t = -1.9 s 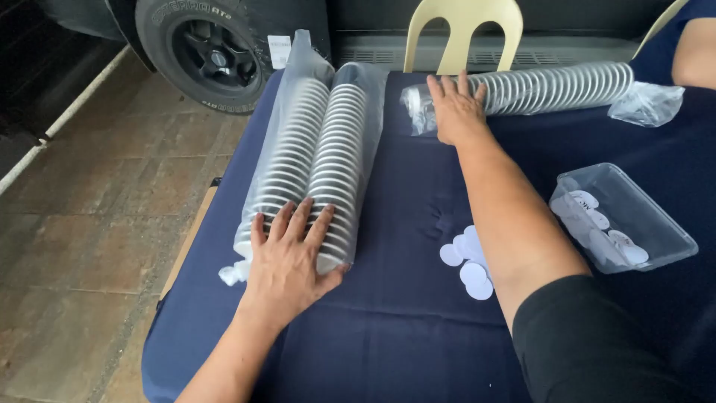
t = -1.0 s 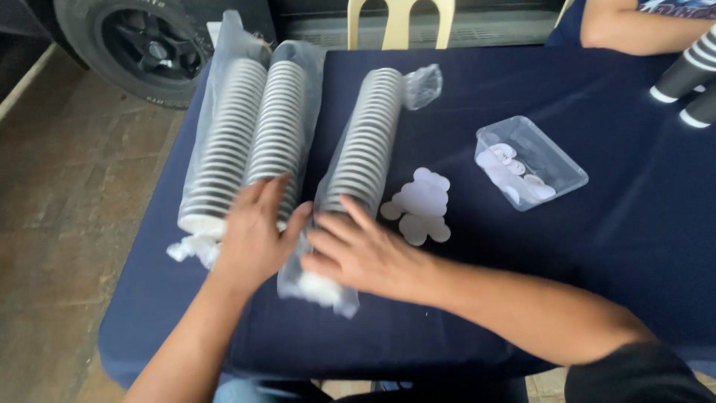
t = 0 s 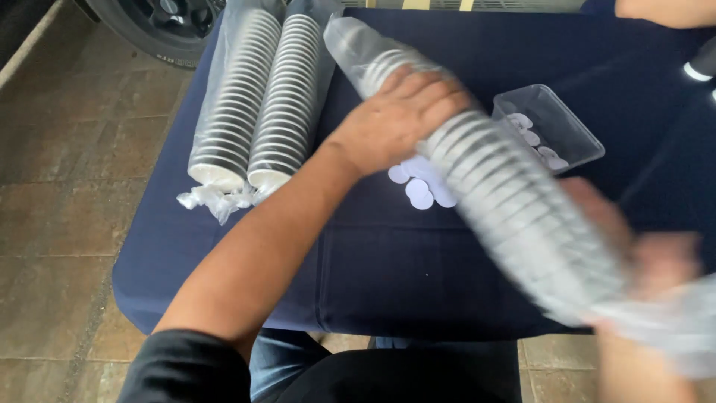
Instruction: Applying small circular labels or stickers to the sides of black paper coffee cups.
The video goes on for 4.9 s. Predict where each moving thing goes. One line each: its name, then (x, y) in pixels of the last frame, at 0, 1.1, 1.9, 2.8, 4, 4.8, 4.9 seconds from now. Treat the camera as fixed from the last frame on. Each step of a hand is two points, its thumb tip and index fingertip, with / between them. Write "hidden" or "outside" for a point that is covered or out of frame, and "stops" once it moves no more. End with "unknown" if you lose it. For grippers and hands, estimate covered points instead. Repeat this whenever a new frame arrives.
plastic sleeve of paper cups: (487, 179) (349, 127) (347, 135) (351, 135) (340, 132) stops
left hand: (441, 122)/(464, 102) (357, 233)/(356, 226) (372, 251)/(365, 244) (362, 244)/(362, 241) (347, 229)/(346, 229) (342, 235)/(339, 235) (335, 225)/(335, 235)
right hand: (589, 242)/(575, 194) (372, 276)/(365, 270) (379, 253)/(375, 237) (380, 246)/(375, 246) stops

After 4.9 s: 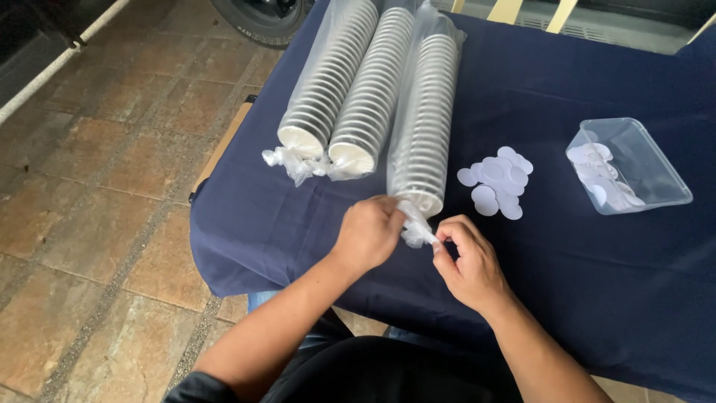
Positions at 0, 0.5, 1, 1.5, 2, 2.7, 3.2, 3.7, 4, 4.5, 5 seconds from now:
plastic sleeve of paper cups: (426, 123) (429, 125) (434, 132) (450, 129) (445, 142) (459, 166) (515, 157) (449, 130) (411, 174) (398, 230) (394, 240)
left hand: (401, 210)/(396, 220) (385, 206)/(391, 224) (426, 382)/(443, 330) (425, 227)/(416, 232) (413, 229)/(401, 207) (445, 234)/(427, 187) (494, 216)/(460, 182) (464, 147)/(433, 111) (376, 147)/(381, 133) (375, 220)/(378, 212) (376, 275)/(369, 216)
right hand: (436, 241)/(439, 241) (436, 245)/(440, 243) (429, 259)/(430, 249) (478, 264)/(477, 258) (457, 304)/(452, 287) (478, 217)/(474, 215) (487, 213)/(499, 179) (451, 284)/(482, 199) (502, 299)/(498, 221) (437, 282)/(425, 203) (418, 279)/(405, 204)

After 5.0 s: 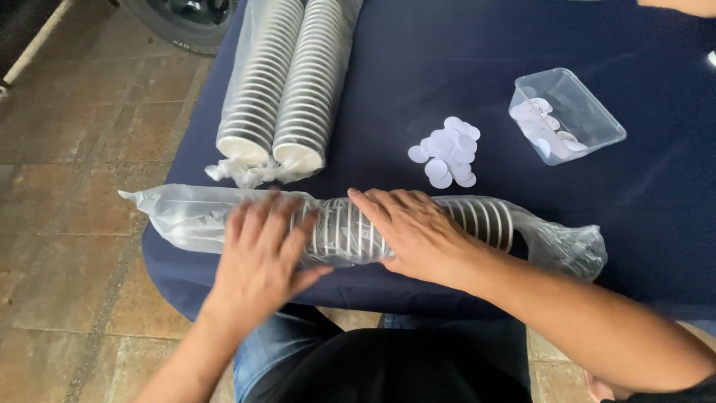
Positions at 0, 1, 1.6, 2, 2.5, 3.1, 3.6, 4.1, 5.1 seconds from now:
plastic sleeve of paper cups: (341, 229) (304, 225) (279, 224) (278, 138) (383, 87) (363, 91) (366, 84) stops
round white logo sticker: hidden hidden hidden hidden hidden hidden hidden (535, 107) (469, 125)
short stack of black cups: hidden hidden (424, 231) (423, 272) (383, 198) (358, 170) (352, 160) stops
left hand: (336, 267)/(314, 210) (226, 232)/(205, 198) (211, 220)/(196, 187) (216, 77)/(232, 51) (350, 71)/(350, 58) (369, 107)/(355, 97) (323, 231)/(303, 239) (259, 301)/(226, 297) (408, 231)/(420, 237)
right hand: (382, 262)/(352, 191) (315, 273)/(300, 185) (300, 268)/(274, 188) (323, 218)/(320, 117) (367, 84)/(393, 67) (368, 58)/(369, 76) (555, 64)/(545, 81) (527, 108)/(532, 106) (467, 115)/(466, 110)

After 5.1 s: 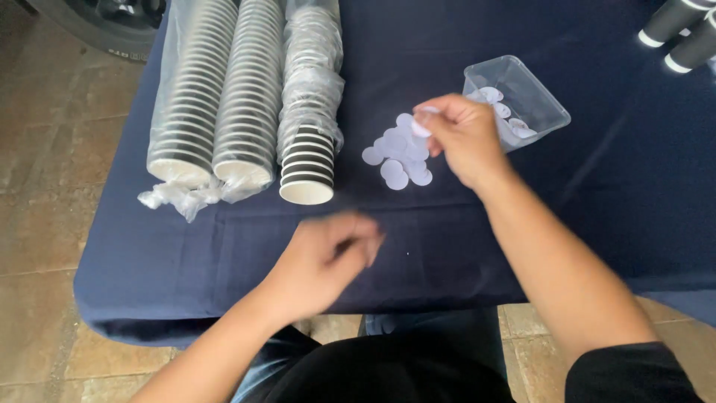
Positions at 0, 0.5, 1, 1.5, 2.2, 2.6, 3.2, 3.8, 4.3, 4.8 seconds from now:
round white logo sticker: (423, 123) (413, 133) (399, 135) stops
left hand: (367, 243)/(380, 247) (386, 142)/(390, 138) (400, 143)/(402, 142) (407, 143)/(405, 139) stops
right hand: (419, 113)/(418, 108) (419, 131)/(421, 124) (406, 144)/(405, 138) stops

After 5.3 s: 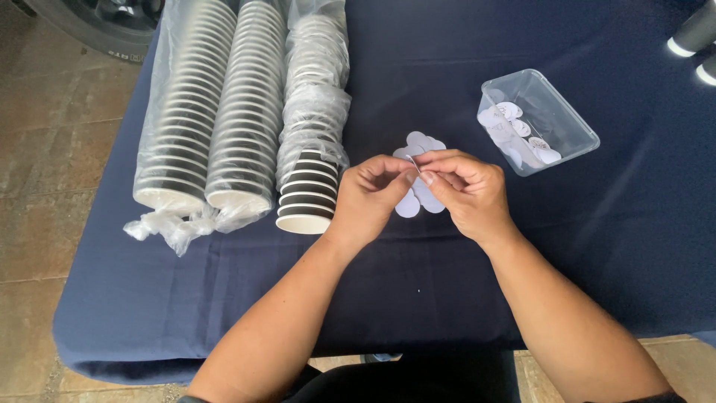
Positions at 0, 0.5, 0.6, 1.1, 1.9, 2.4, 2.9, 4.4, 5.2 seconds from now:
round white logo sticker: (416, 166) (418, 167) (419, 169) (434, 159) (438, 208) (445, 116) (390, 81) outside (515, 41)
short stack of black cups: (307, 198) (307, 198) (307, 198) (307, 198) (307, 198) (308, 189) (311, 190) (417, 81) (381, 91)
black paper cup: hidden hidden hidden hidden hidden hidden hidden (430, 35) (435, 104)
left hand: (419, 173)/(420, 166) (421, 173)/(421, 169) (421, 175)/(420, 171) (411, 180)/(413, 178) (430, 195)/(406, 165) (349, 204)/(316, 196) (340, 177)/(299, 162) (420, 115)/(390, 30) (439, 126)/(422, 93)
right hand: (421, 175)/(422, 171) (424, 175)/(422, 164) (424, 174)/(423, 164) (445, 155)/(440, 151) (443, 201)/(434, 197) (467, 143)/(458, 121) (339, 117)/(392, 85) (463, 33)/outside (498, 85)/(518, 51)

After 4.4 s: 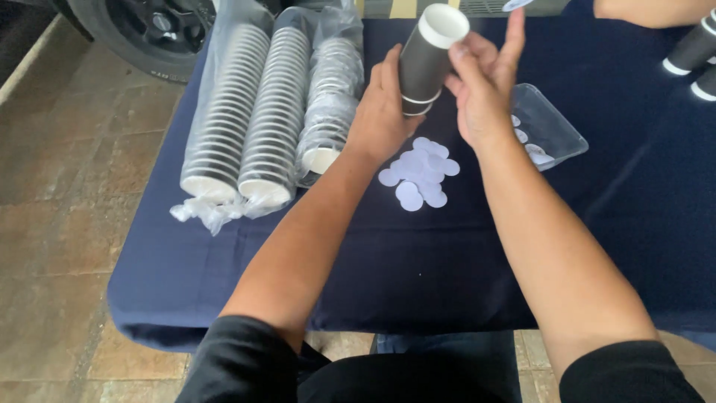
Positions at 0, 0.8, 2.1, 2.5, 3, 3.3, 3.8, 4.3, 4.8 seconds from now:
round white logo sticker: (516, 4) (504, 54) (470, 116) (465, 120) (410, 182) stops
short stack of black cups: (418, 87) (386, 93) stops
black paper cup: (431, 50) (431, 104) (405, 157) (385, 166) (394, 174) stops
left hand: (423, 119)/(397, 46) (433, 120)/(421, 96) (404, 175)/(391, 150) (374, 158)/(386, 154) (383, 162)/(398, 163) (383, 166)/(395, 162) (382, 168)/(396, 165) (384, 170)/(397, 166) (400, 175)/(399, 167)
right hand: (457, 48)/(518, 14) (489, 91)/(507, 63) (412, 193)/(475, 131) (448, 171)/(476, 133) (427, 181)/(422, 178) (423, 182)/(419, 179) (418, 185)/(417, 183) stops

